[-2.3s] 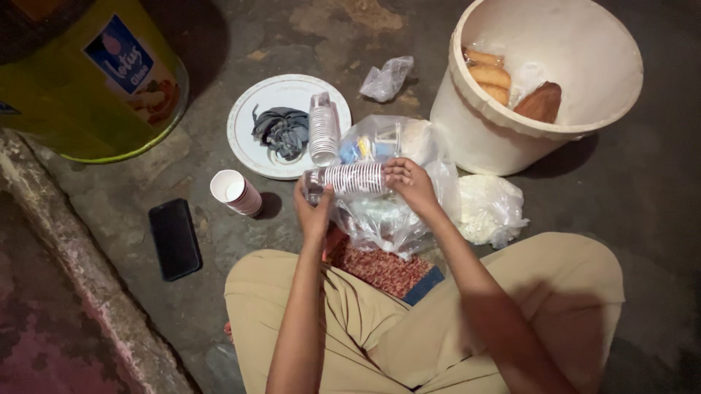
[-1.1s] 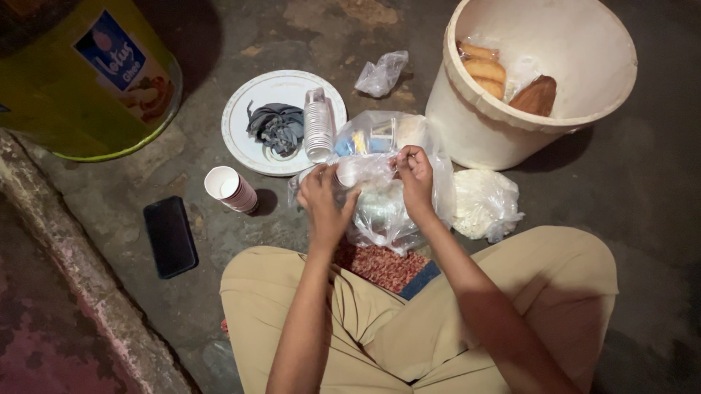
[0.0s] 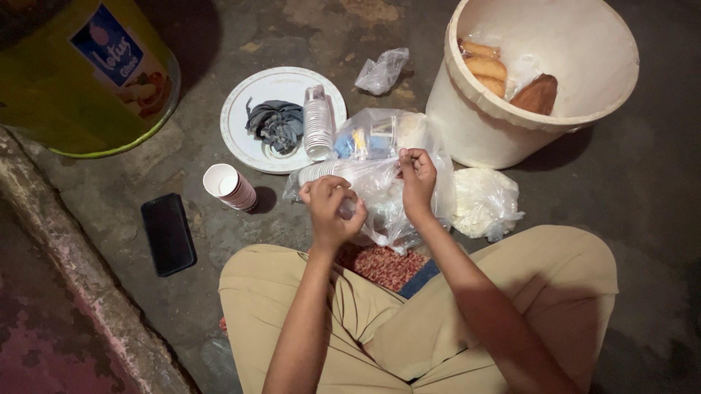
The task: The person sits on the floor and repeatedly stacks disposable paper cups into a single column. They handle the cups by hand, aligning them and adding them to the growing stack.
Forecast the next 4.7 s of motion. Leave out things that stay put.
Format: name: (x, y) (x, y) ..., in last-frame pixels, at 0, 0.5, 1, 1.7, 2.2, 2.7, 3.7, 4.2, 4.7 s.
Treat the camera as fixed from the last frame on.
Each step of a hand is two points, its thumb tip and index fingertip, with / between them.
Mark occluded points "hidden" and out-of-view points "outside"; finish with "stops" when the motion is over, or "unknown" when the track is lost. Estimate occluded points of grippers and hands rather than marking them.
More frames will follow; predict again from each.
left hand: (361, 204)/(351, 201) (358, 185)/(342, 180) (309, 186)/(286, 180) (346, 183)/(337, 174) (346, 185)/(340, 177) (343, 184)/(341, 171) (341, 184)/(338, 180) (316, 173)/(313, 172) (302, 179)/(291, 177)
right hand: (404, 152)/(402, 159) (369, 176)/(374, 160) (350, 200)/(350, 193) (354, 189)/(364, 160) (353, 187)/(358, 161) (355, 183)/(358, 179) (351, 193)/(357, 185) (349, 198)/(351, 186) (352, 194)/(344, 184)

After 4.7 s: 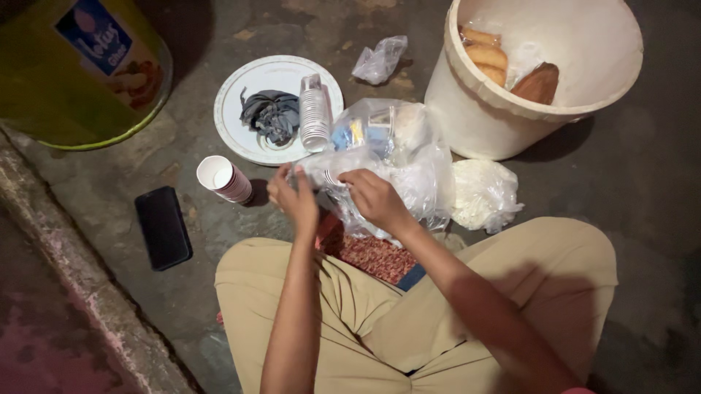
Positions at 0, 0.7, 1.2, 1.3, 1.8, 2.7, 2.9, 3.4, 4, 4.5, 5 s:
paper cup stack in clear plastic sleeve: (321, 173) (322, 180) (319, 166) (320, 161) (321, 160) (328, 150) (329, 151) (325, 157) (327, 157) (338, 157) (342, 158)
left hand: (300, 172)/(288, 170) (309, 170)/(318, 173) (319, 169)/(309, 163) (320, 169)/(308, 162) (314, 165)/(304, 160) (351, 181)/(328, 168) (355, 182)/(328, 166) (367, 187)/(338, 179) (354, 186)/(343, 186) (355, 189)/(343, 188) (359, 192)/(348, 189)
right hand: (351, 188)/(343, 178) (342, 207)/(341, 192) (346, 194)/(347, 185) (347, 189)/(347, 179) (353, 183)/(352, 176) (357, 179)/(353, 169) (366, 173)/(356, 166) (371, 164)/(359, 169) (370, 163)/(359, 169) (385, 156)/(372, 164) (399, 150)/(388, 158)

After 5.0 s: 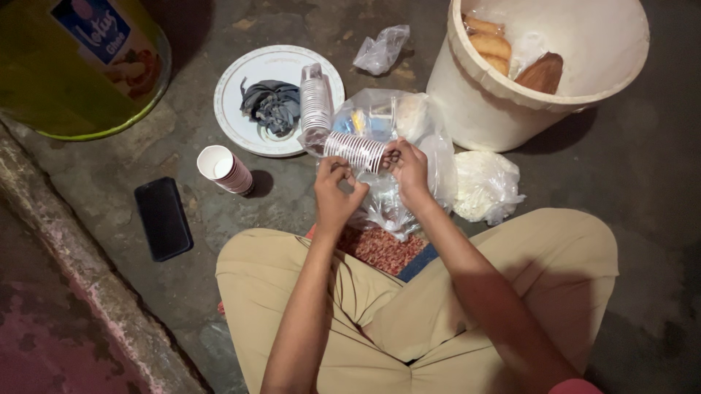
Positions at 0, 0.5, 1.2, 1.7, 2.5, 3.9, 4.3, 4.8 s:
paper cup stack in clear plastic sleeve: (344, 148) (339, 147) (345, 149) (340, 154) (340, 150) (325, 182) (319, 185) (319, 181)
short stack of brown paper cups: hidden hidden hidden hidden hidden (349, 173) (346, 173) (356, 156)
left hand: (361, 182)/(350, 179) (356, 179)/(346, 179) (318, 157)/(291, 148) (336, 165)/(305, 148) (323, 159)/(293, 150) (332, 160)/(325, 160) (322, 168)/(328, 161) (346, 173)/(334, 149)
right hand: (402, 140)/(391, 148) (362, 172)/(378, 133) (374, 158)/(403, 119) (364, 165)/(397, 118) (373, 156)/(411, 113) (349, 195)/(350, 136) (351, 196)/(344, 144) (360, 177)/(383, 118)

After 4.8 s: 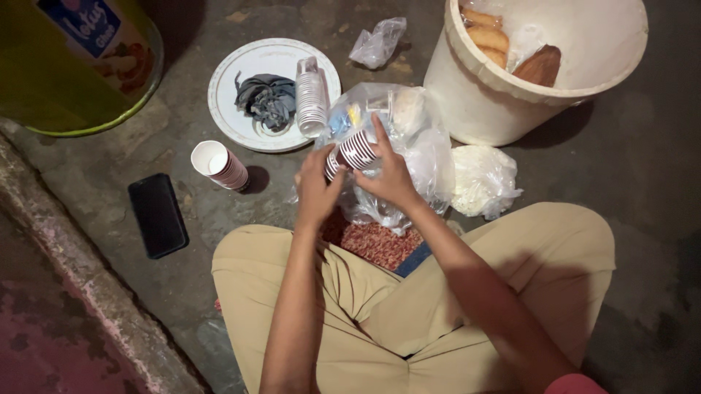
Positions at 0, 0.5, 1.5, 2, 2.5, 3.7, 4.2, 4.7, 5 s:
paper cup stack in clear plastic sleeve: (315, 178) (325, 172) (283, 168) stops
short stack of brown paper cups: (353, 152) (367, 139) (366, 138) (367, 137) (354, 156) (357, 160) (357, 160) (363, 153) (361, 155)
left hand: (343, 170)/(330, 145) (344, 185)/(323, 150) (309, 162)/(256, 151) (356, 167)/(329, 140) (361, 176)/(341, 145) (364, 178)/(344, 149) (363, 177)/(345, 151) (358, 176)/(342, 145) (361, 172)/(341, 147)
right hand: (356, 174)/(379, 113) (371, 156)/(408, 105) (367, 156)/(389, 115) (373, 145)/(406, 103) (356, 167)/(375, 115) (362, 166)/(360, 132) (364, 166)/(359, 133) (382, 150)/(385, 119) (379, 151)/(379, 122)

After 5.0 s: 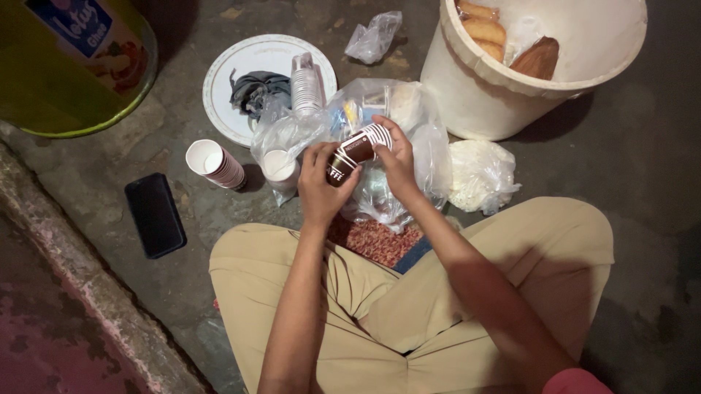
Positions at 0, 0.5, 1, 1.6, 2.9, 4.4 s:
right hand: (375, 147)/(375, 117) (366, 158)/(357, 128) (363, 156)/(357, 127) (359, 163)/(348, 136) (356, 161)/(346, 135) (373, 144)/(367, 124)

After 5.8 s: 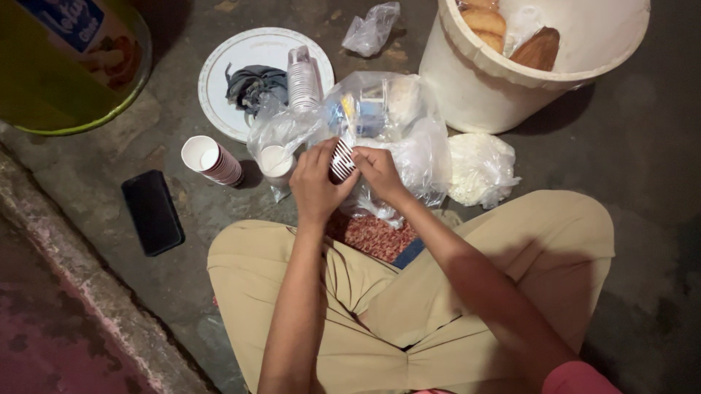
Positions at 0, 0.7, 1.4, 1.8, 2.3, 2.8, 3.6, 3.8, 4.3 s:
short stack of brown paper cups: (342, 161) (342, 163) (341, 160) (337, 159) (328, 155) (281, 167) (168, 161) (167, 159) (174, 154)
left hand: (355, 169)/(336, 138) (364, 169)/(333, 140) (358, 168)/(331, 140) (354, 163)/(323, 139) (350, 165)/(307, 133) (311, 151)/(262, 142) (195, 151)/(128, 175) (198, 152)/(136, 172) (207, 152)/(156, 154)
right hand: (353, 154)/(349, 166) (356, 157)/(351, 164) (355, 155)/(342, 135) (343, 161)/(331, 140) (371, 142)/(359, 134) (369, 146)/(358, 143) stops

